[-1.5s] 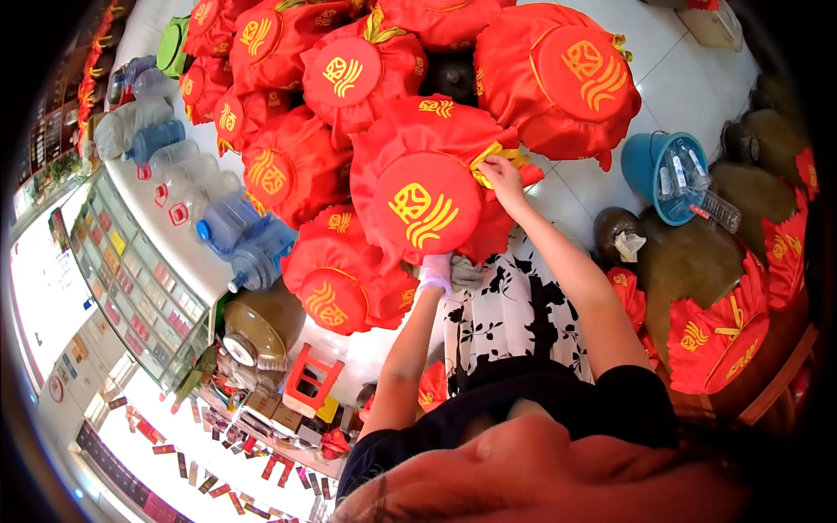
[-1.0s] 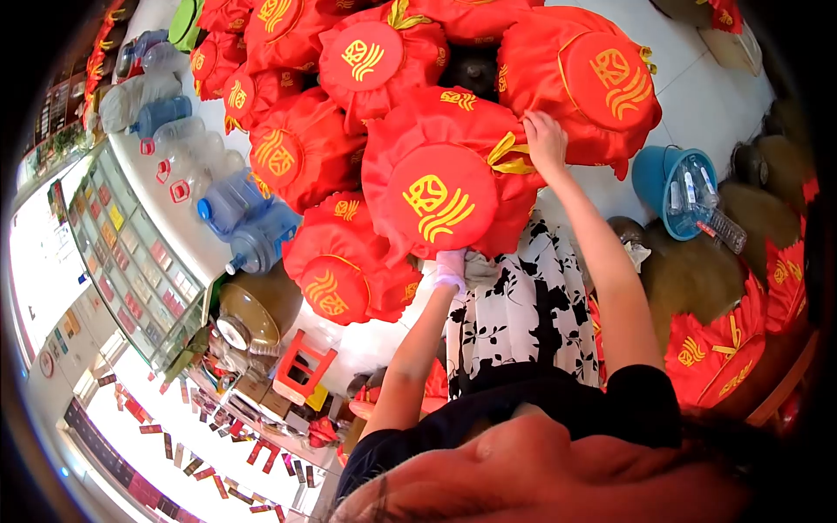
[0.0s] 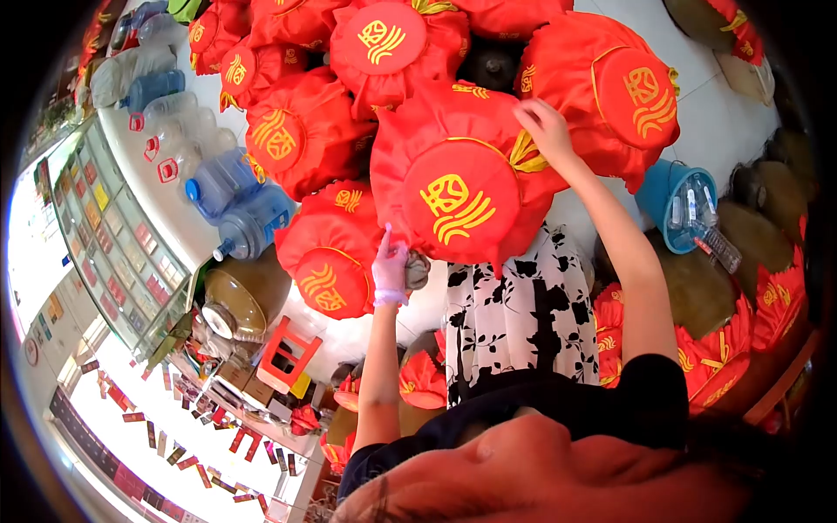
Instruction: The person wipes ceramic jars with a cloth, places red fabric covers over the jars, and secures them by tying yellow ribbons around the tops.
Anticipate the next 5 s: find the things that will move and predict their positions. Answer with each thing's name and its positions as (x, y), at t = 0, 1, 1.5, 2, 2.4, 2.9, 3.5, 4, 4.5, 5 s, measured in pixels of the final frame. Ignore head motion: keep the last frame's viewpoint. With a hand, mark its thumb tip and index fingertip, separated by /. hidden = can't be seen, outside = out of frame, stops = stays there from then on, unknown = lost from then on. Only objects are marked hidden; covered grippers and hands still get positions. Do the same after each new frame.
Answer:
grey wiping cloth: (416, 271) (434, 276) (418, 276) (422, 263) (435, 272) (428, 283) (481, 277) (483, 268) (491, 269) (490, 270)
left hand: (404, 248)/(392, 233) (425, 255)/(408, 236) (405, 254)/(383, 236) (435, 246)/(384, 215) (445, 273)/(416, 253) (428, 267)/(412, 251) (468, 257)/(469, 252) (468, 242)/(465, 233) (477, 240)/(469, 233) (478, 241)/(472, 232)
right hand: (518, 113)/(519, 111) (524, 175)/(528, 174) (505, 247)/(541, 209) (516, 243)/(552, 200) (537, 235)/(544, 234) (544, 241)/(551, 230) (514, 221)/(515, 221) (540, 209)/(544, 199) (554, 188)/(563, 171) (497, 137)/(494, 115)

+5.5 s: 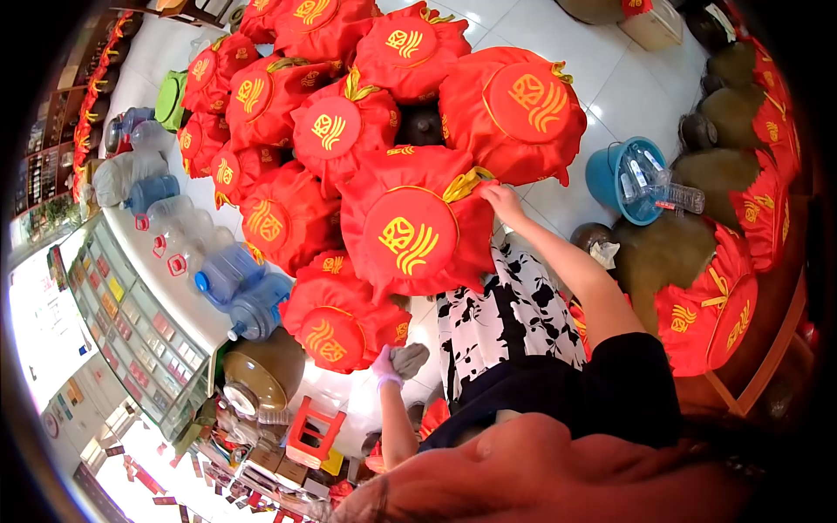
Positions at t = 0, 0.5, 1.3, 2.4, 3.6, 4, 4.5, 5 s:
grey wiping cloth: (409, 360) (384, 386) (403, 452) (301, 449) (206, 350) (174, 306) (136, 262) (128, 256)
left hand: (389, 344)/(396, 349) (359, 375)/(367, 377) (385, 459)/(392, 454) (294, 450)/(296, 445) (196, 348)/(202, 350) (167, 306)/(171, 308) (130, 257)/(134, 258) (124, 256)/(127, 259)
right hand: (485, 193)/(483, 194) (560, 300)/(559, 304) (423, 297)/(429, 299) (324, 371)/(330, 373) (209, 254)/(214, 257) (188, 248)/(197, 252) (170, 202)/(174, 204) (138, 140)/(140, 141)

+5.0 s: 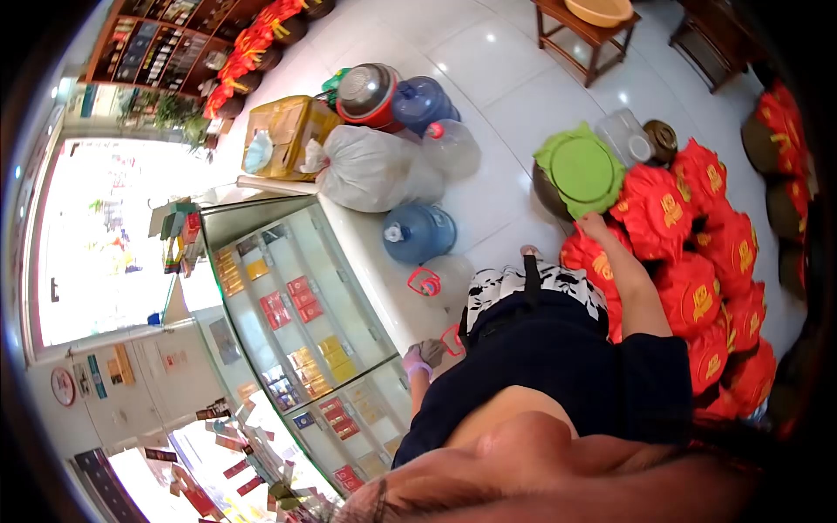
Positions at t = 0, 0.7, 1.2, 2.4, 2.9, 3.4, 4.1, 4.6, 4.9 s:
grey wiping cloth: (430, 352) (381, 203) (406, 127) (374, 12) hidden hidden hidden hidden hidden
left hand: (421, 349)/(419, 350) (370, 189)/(371, 195) (398, 118)/(398, 119) (368, 11)/(368, 11) outside outside outside outside outside
right hand: (578, 221)/(578, 226) (554, 201)/(554, 211) (521, 62)/(521, 72) unknown

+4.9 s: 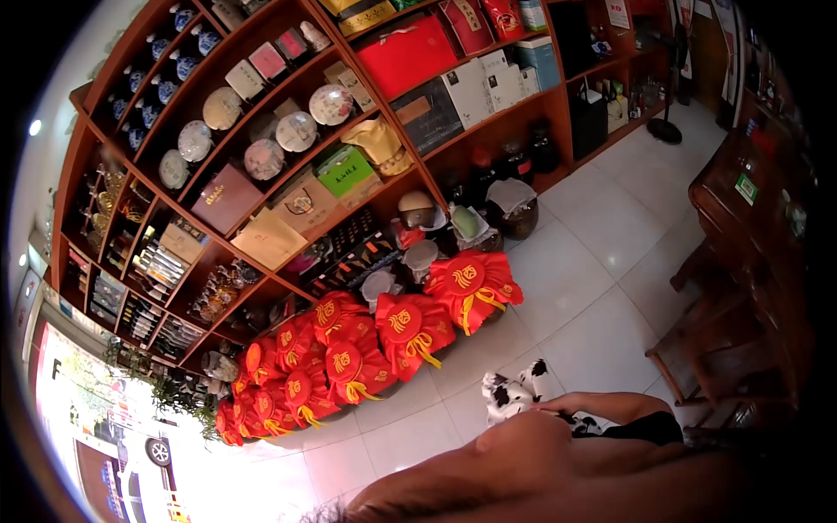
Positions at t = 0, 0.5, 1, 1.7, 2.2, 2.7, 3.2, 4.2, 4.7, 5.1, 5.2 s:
grey wiping cloth: hidden (434, 396) (437, 400) (507, 297) (508, 256) (483, 242) (453, 250) (537, 265) (499, 272) (485, 253) (497, 263)
left hand: (433, 438)/(434, 440) (435, 398)/(428, 393) (427, 388)/(430, 388) (495, 291)/(498, 290) (497, 312)/(502, 316) (476, 298)/(456, 292) (479, 300)/(456, 296) (470, 279)/(470, 270) (468, 283)/(464, 284) stops
right hand: (531, 413)/(533, 417) (551, 377)/(554, 374) (558, 335)/(558, 335) (509, 298)/(502, 294) (513, 248)/(510, 245) (481, 248)/(483, 243) (456, 261)/(457, 258) (538, 261)/(537, 262) (500, 280)/(502, 278) (489, 254)/(488, 257) (503, 269)/(499, 274)

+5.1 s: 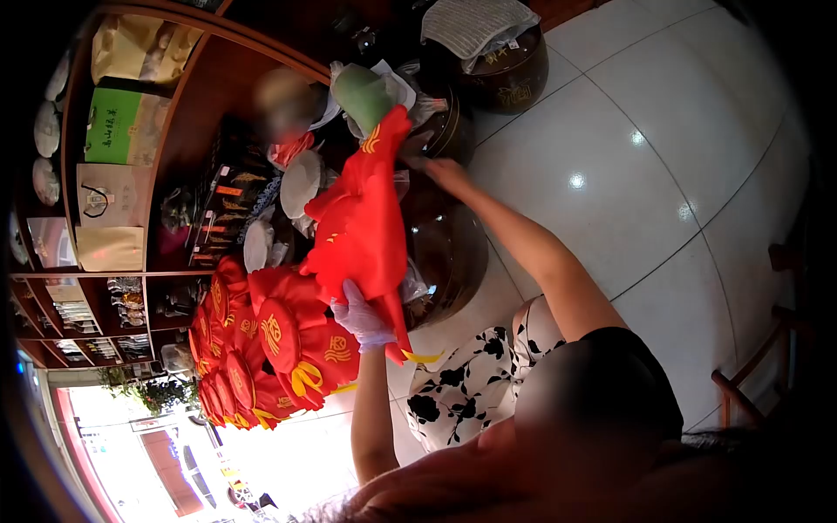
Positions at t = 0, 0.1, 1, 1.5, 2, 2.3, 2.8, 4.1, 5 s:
grey wiping cloth: (416, 163) (457, 177) (496, 246) (449, 248) (499, 232) (557, 189) (553, 37) (416, 45) (553, 91)
red scalloped fabric jar cover: (362, 235) (362, 232) (361, 222) (359, 241) (370, 230) (359, 243) (372, 220) (379, 209) (377, 218)
left hand: (347, 283)/(344, 274) (347, 282)/(345, 272) (347, 276)/(347, 273) (347, 274)/(351, 273) (355, 276)/(356, 281) (365, 290)/(352, 291) (370, 284)/(350, 284) (351, 278)/(355, 279) (343, 286)/(345, 288)
right hand: (425, 166)/(427, 170) (470, 191)/(464, 197) (488, 227)/(486, 231) (459, 287)/(459, 277) (502, 222)/(500, 228) (595, 164)/(577, 164) (538, 49)/(542, 42) (414, 64)/(413, 64) (531, 96)/(535, 95)

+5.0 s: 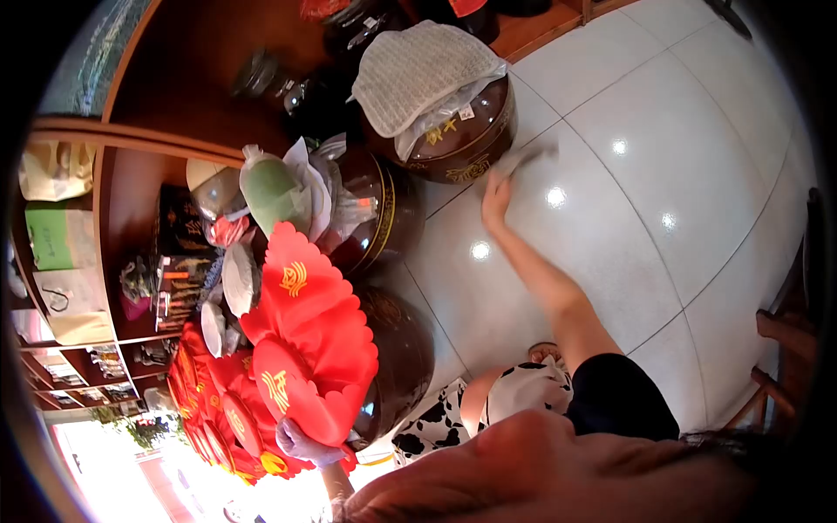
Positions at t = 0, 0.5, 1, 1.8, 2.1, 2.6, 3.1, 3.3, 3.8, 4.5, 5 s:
grey wiping cloth: (523, 160) (528, 55) (480, 97) (399, 178) (381, 194) (321, 134) (383, 253) (367, 254) (419, 213) hidden hidden
red scalloped fabric jar cover: (309, 346) (310, 346) (309, 346) (309, 346) (308, 348) (310, 345) (311, 346) (310, 344) (311, 346) (302, 373) (292, 352)
left hand: (283, 423)/(287, 421) (287, 427)/(280, 422) (287, 428)/(279, 423) (281, 421)/(291, 420) (285, 419)/(292, 418) (285, 419)/(293, 417) (283, 421)/(291, 419) (285, 420)/(288, 418) (283, 421)/(288, 420) (278, 429)/(283, 423) (295, 439)/(286, 447)
right hand: (494, 170)/(500, 163) (515, 83)/(513, 93) (465, 33)/(461, 46) (404, 195)/(405, 184) (383, 225)/(379, 211) (322, 134)/(325, 132) (382, 291)/(372, 281) (340, 290)/(327, 283) (419, 205)/(420, 207) (325, 328)/(317, 319) (320, 305)/(314, 295)

